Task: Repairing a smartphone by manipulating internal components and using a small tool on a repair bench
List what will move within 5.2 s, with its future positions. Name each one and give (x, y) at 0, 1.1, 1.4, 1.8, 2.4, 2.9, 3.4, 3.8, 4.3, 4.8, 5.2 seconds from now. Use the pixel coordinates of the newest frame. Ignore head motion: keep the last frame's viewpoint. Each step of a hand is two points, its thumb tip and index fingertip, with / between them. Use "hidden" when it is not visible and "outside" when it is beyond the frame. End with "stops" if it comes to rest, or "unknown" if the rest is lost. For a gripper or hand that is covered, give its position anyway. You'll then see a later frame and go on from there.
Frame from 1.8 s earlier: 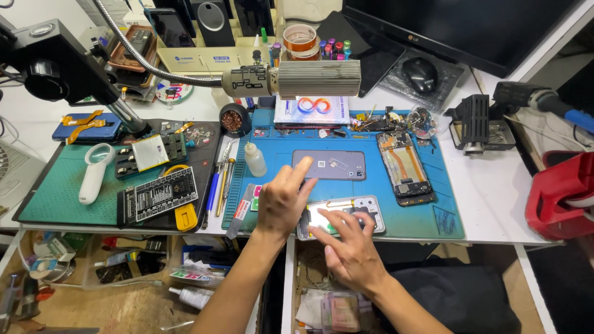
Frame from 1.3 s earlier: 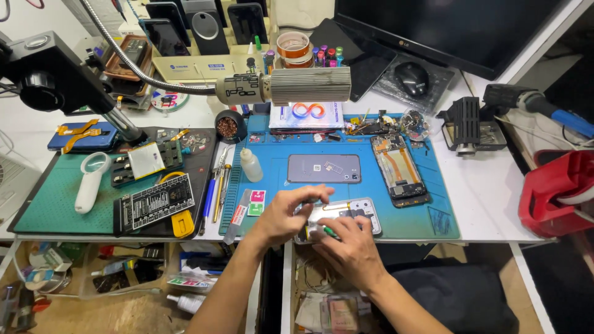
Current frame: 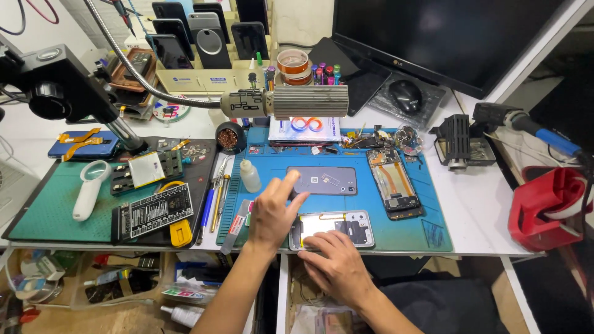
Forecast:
dark gray precision screwdriver: (292, 196) (294, 201) (295, 201) (296, 201) (291, 200) (276, 174) (267, 198) (293, 252) (296, 256) (297, 261) (299, 262)
left hand: (307, 198)/(301, 178) (304, 204)/(304, 183) (305, 194)/(302, 178) (304, 206)/(312, 188) (298, 201)/(300, 181) (287, 179)/(279, 164) (275, 200)/(260, 186) (293, 259)/(273, 249) (300, 264)/(280, 253) (299, 272)/(278, 261) (302, 271)/(282, 257)
right hand: (307, 261)/(301, 256) (306, 263)/(301, 256) (309, 261)/(304, 254) (309, 261)/(303, 254) (310, 261)/(304, 256) (308, 263)/(304, 256) (327, 245)/(319, 233) (332, 236)/(321, 241) (330, 239)/(326, 248) (332, 239)/(331, 255) (330, 242)/(331, 261)

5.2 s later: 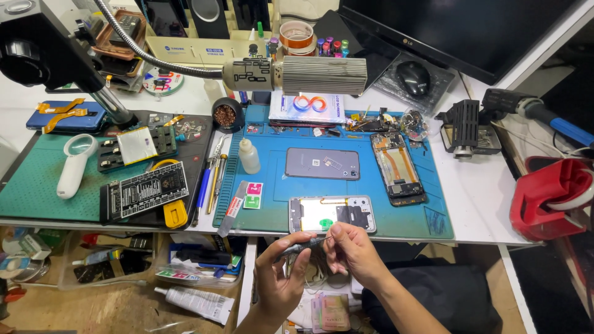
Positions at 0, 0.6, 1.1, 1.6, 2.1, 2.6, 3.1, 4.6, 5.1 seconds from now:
dark gray precision screwdriver: (302, 246) (303, 245) (282, 218) (287, 179) (289, 178) (292, 179) (294, 182) (291, 173) (286, 172)
left hand: (306, 255)/(287, 241) (307, 253)/(294, 239) (288, 225)/(271, 210) (291, 186)/(289, 161) (293, 187)/(292, 159) (296, 185)/(298, 159) (310, 183)/(303, 158) (306, 177)/(300, 156) (304, 174)/(294, 154)
right hand: (333, 226)/(332, 245) (329, 228)/(331, 246) (344, 224)/(319, 224) (333, 230)/(321, 245) (333, 230)/(320, 246) (332, 230)/(321, 245) (332, 230)/(320, 245) (334, 228)/(317, 242) (334, 228)/(317, 241)

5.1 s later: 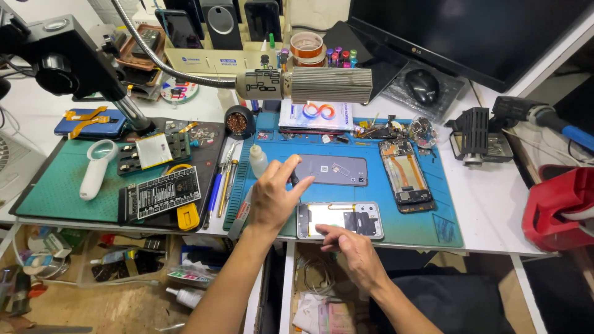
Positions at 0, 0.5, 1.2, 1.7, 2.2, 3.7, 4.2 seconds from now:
dark gray precision screwdriver: (294, 180) (296, 185) (297, 185) (305, 185) hidden (283, 169) (300, 229)
left hand: (312, 182)/(301, 163) (313, 185)/(302, 168) (308, 181)/(301, 168) (310, 191)/(312, 170) (298, 186)/(319, 160) (288, 167)/(281, 166) (296, 227)/(283, 230)
right hand: (340, 235)/(323, 248) (341, 236)/(323, 247) (343, 238)/(325, 250) (344, 236)/(327, 249) (343, 237)/(327, 250) (342, 237)/(327, 251) (342, 230)/(325, 235)

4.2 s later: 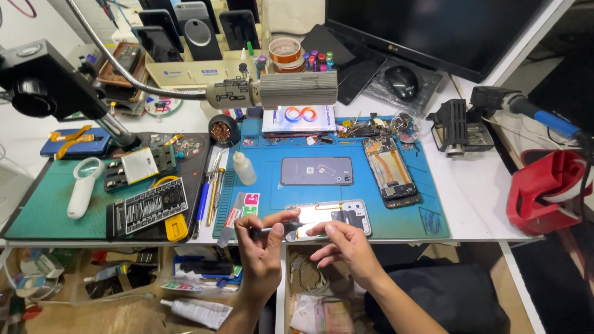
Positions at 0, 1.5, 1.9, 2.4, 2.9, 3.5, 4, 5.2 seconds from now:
dark gray precision screwdriver: (281, 227) (304, 248) (306, 250) (304, 250) (262, 208) (280, 198) (287, 196) (286, 213)
left hand: (277, 225)/(264, 230) (310, 255)/(294, 250) (313, 256)/(297, 258) (312, 256)/(295, 239) (268, 214)/(247, 190) (284, 206)/(279, 178) (304, 198)/(299, 177) (304, 201)/(311, 187)
right hand: (327, 226)/(312, 232) (329, 225)/(327, 240) (331, 223)/(329, 238) (329, 228)/(326, 240) (339, 229)/(330, 230) (326, 237)/(318, 242) stops

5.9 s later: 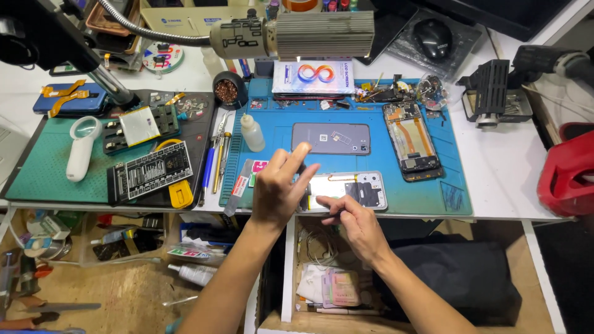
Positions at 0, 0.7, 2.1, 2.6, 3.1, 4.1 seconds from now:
dark gray precision screwdriver: (303, 171) (303, 167) (303, 176) (302, 178) (377, 159) (275, 207)
left hand: (317, 167)/(309, 146) (316, 173)/(313, 150) (314, 181)/(307, 155) (311, 186)/(308, 160) (382, 167)/(388, 135) (274, 212)/(252, 193)
right hand: (341, 211)/(329, 217) (340, 221)/(333, 220) (343, 223)/(333, 227) (344, 225)/(333, 229) (340, 215)/(344, 232) (334, 214)/(321, 211)

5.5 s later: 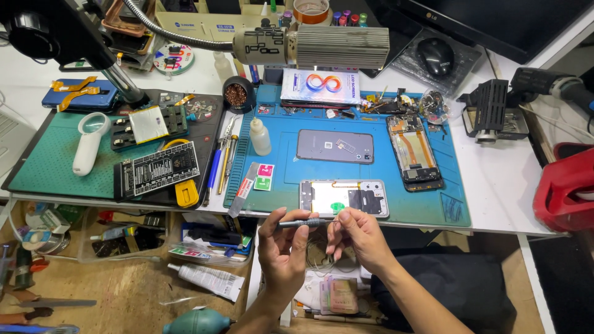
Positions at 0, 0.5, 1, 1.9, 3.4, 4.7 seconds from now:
dark gray precision screwdriver: (304, 223) (305, 223) (303, 223) (305, 223) (313, 227) (306, 194)
left hand: (303, 231)/(285, 211) (304, 232)/(285, 212) (302, 233)/(283, 214) (303, 233)/(288, 212) (310, 238)/(298, 232) (313, 202)/(312, 174)
right hand: (341, 212)/(338, 230) (339, 213)/(337, 230) (338, 215)/(336, 231) (335, 217)/(335, 232) (339, 212)/(336, 228) (337, 222)/(320, 232)

